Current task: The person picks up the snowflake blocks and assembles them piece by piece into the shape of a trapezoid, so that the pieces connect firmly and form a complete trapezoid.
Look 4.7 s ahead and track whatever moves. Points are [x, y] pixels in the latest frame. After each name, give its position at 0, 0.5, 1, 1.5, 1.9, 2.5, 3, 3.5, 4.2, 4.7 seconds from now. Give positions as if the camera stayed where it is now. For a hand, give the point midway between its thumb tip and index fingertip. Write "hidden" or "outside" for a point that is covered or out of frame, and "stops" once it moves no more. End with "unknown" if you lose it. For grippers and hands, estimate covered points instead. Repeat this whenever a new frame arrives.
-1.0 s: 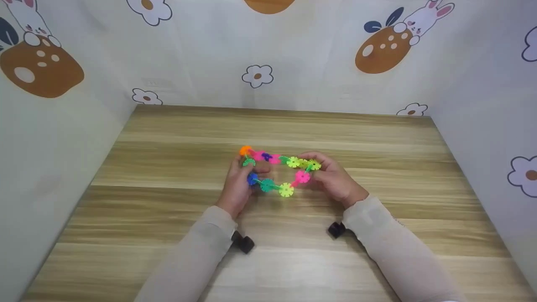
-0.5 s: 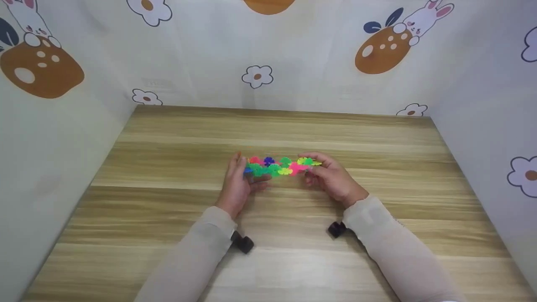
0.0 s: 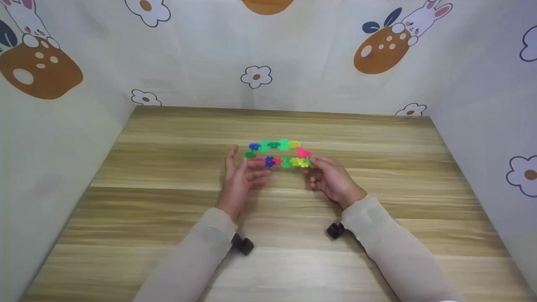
colorful snowflake block trapezoid: [278, 154] [264, 170] [249, 187] [249, 185] [249, 186] [247, 189] [252, 185] [271, 178] [281, 178] [285, 179]
left hand: [238, 154] [273, 176] [274, 190] [274, 191] [274, 191] [274, 193] [273, 187] [248, 183] [251, 187] [255, 187]
right hand: [304, 163] [291, 176] [281, 192] [285, 192] [286, 194] [285, 196] [289, 194] [312, 191] [305, 190] [310, 190]

